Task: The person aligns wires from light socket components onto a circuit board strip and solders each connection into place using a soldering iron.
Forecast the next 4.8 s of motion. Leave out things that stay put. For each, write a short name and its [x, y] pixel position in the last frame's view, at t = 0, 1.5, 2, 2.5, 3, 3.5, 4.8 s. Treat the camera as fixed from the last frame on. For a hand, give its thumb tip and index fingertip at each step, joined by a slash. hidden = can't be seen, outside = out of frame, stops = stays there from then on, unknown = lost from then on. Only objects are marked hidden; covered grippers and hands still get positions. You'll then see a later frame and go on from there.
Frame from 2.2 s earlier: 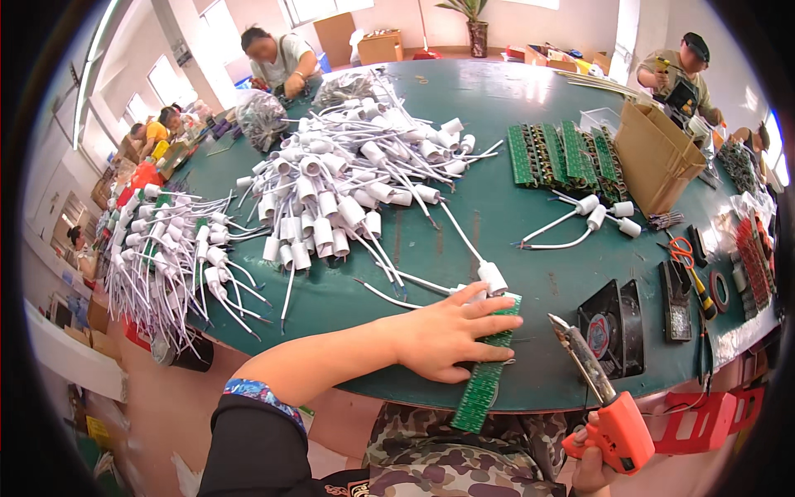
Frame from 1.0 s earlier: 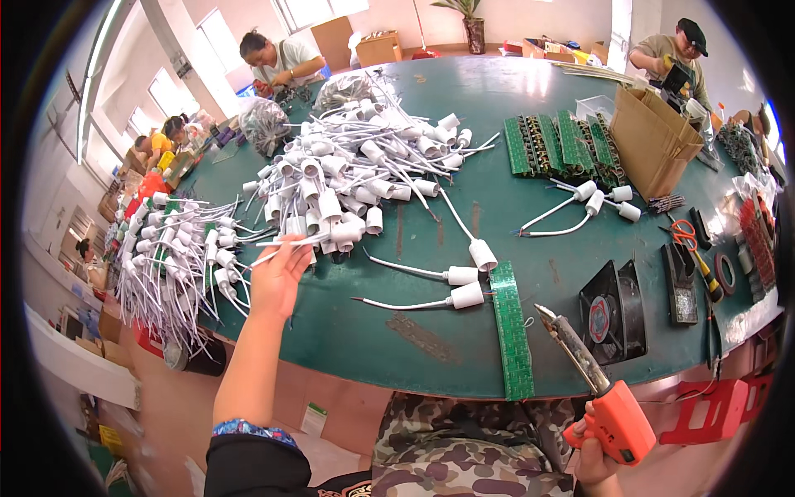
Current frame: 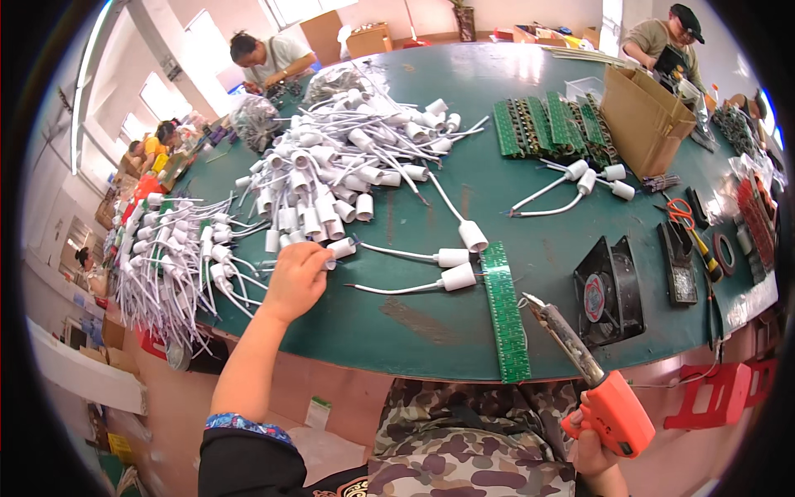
orange soldering gun: [611, 405] [577, 368] [564, 358] [557, 351] [555, 353] [569, 361] [561, 358]
left hand: [317, 271]/[328, 253] [476, 295]/[484, 286] stops
right hand: [587, 434]/[591, 400] [553, 400]/[560, 388] [543, 389]/[568, 354] [539, 382]/[563, 345] [537, 384]/[564, 346] [544, 395]/[571, 357] [540, 387]/[564, 353]

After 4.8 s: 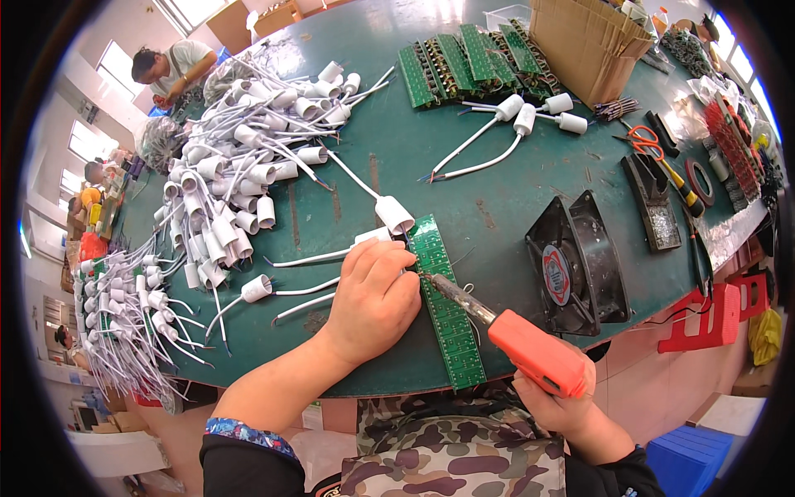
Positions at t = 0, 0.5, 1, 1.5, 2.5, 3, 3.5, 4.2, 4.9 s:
orange soldering gun: [527, 347] [524, 347] [545, 351] [549, 354] [587, 368] [588, 372] [555, 384] [581, 373] [561, 370]
white light socket with wire: hidden hidden hidden hidden [390, 213] [412, 247] stops
white light socket with wire: [256, 288] [256, 288] [256, 288] [256, 288] [256, 288] [256, 288] [256, 288] [271, 280] [392, 302]
left hand: [410, 286]/[410, 283] [411, 286]/[410, 283] [411, 284]/[410, 283] [408, 289]/[412, 277] [404, 269]/[426, 250] unknown
right hand: [509, 382]/[529, 342] [508, 381]/[529, 340] [518, 393]/[539, 360] [521, 399]/[542, 358] [551, 405]/[556, 393] [546, 403]/[548, 395] [526, 419]/[531, 399] [556, 407]/[556, 377] [533, 405]/[540, 395]

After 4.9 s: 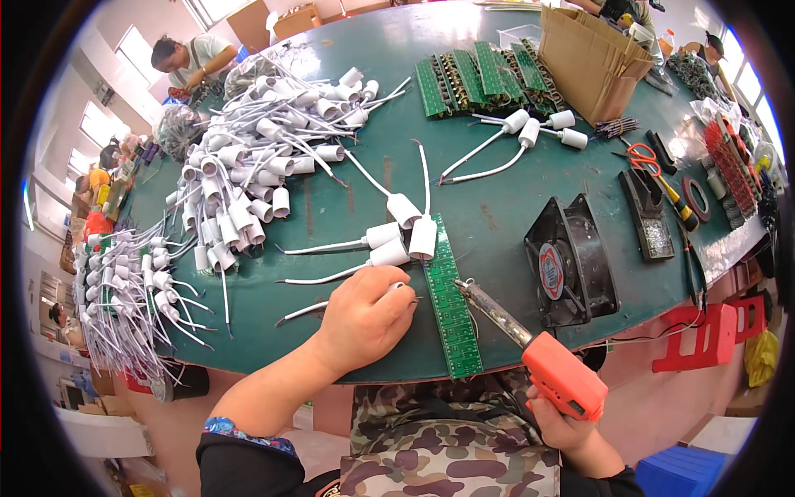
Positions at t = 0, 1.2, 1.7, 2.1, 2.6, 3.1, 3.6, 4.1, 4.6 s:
orange soldering gun: [555, 368] [528, 352] [538, 354] [540, 355] [540, 352] [535, 355] [533, 355] [554, 363] [635, 348]
right hand: [527, 401]/[534, 391] [508, 388]/[531, 348] [513, 393]/[541, 358] [517, 394]/[533, 363] [524, 388]/[529, 360] [513, 395]/[536, 356] [511, 393]/[534, 353] [527, 405]/[534, 380] [627, 397]/[616, 343]

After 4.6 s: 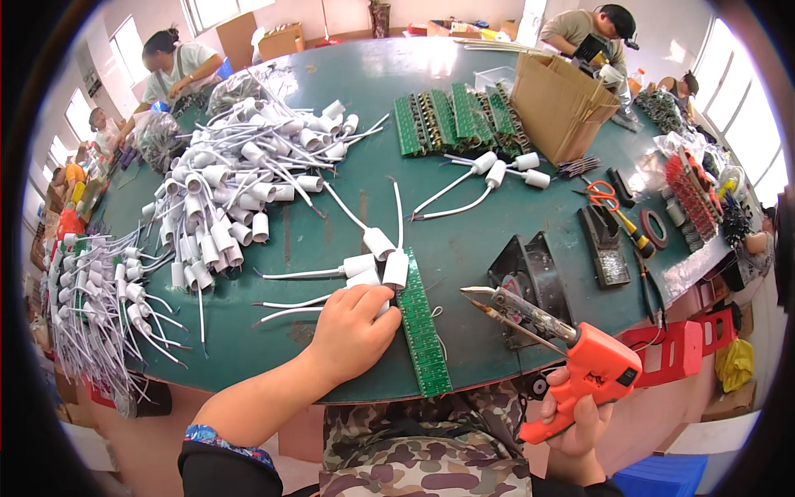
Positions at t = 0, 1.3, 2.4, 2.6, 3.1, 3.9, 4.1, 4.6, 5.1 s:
orange soldering gun: [594, 360] [544, 364] [540, 371] [540, 371] [531, 374] [508, 383] [508, 383] [506, 385] [516, 386]
white light socket with wire: [260, 227] [260, 225] [352, 338] [373, 334] [377, 327] [384, 320] stops
left hand: [389, 323]/[389, 318] [248, 241]/[256, 223] [348, 347]/[359, 330] [380, 344]/[383, 330] [382, 338]/[391, 331] [393, 333]/[395, 326] stops
right hand: [590, 402]/[576, 357] [534, 401]/[536, 359] [527, 409]/[530, 369] [525, 407]/[527, 371] [519, 407]/[518, 380] [489, 415]/[499, 386] [487, 417]/[501, 379] [485, 418]/[506, 382] [493, 420]/[502, 397]

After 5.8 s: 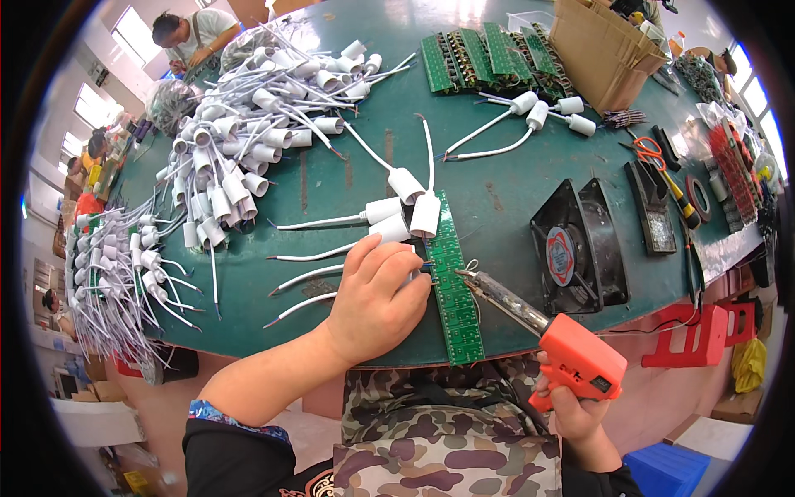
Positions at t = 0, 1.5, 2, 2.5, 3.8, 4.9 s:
orange soldering gun: [574, 350] [556, 365] [543, 359] [537, 359] [570, 372] [600, 352]
white light socket with wire: [409, 276] hidden hidden hidden [404, 284] [440, 254]
right hand: [556, 387]/[557, 356] [524, 402]/[533, 380] [518, 397]/[543, 360] [515, 397]/[544, 356] [540, 404]/[548, 386] [568, 388]/[578, 350]

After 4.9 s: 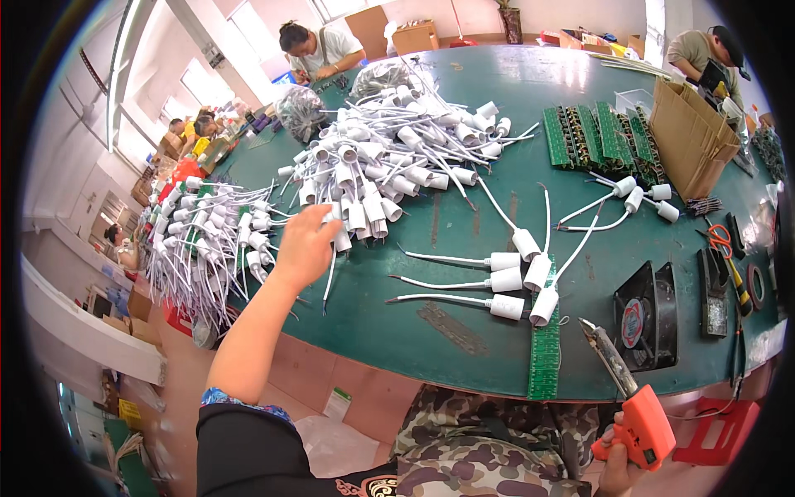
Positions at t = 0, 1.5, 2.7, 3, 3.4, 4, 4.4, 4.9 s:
orange soldering gun: [643, 417] [618, 433] [595, 424] [594, 424] [593, 423] [612, 428] stops
white light socket with wire: [338, 235] [495, 329] [519, 333] stops
left hand: [324, 238]/[337, 225] [492, 342]/[500, 336] [513, 348]/[521, 342] stops
right hand: [609, 445]/[627, 413] [582, 455]/[590, 445] [563, 453]/[598, 420] [562, 452]/[598, 420] [564, 450]/[597, 416] [574, 458]/[600, 429] [573, 458]/[605, 425] [572, 458]/[608, 424]

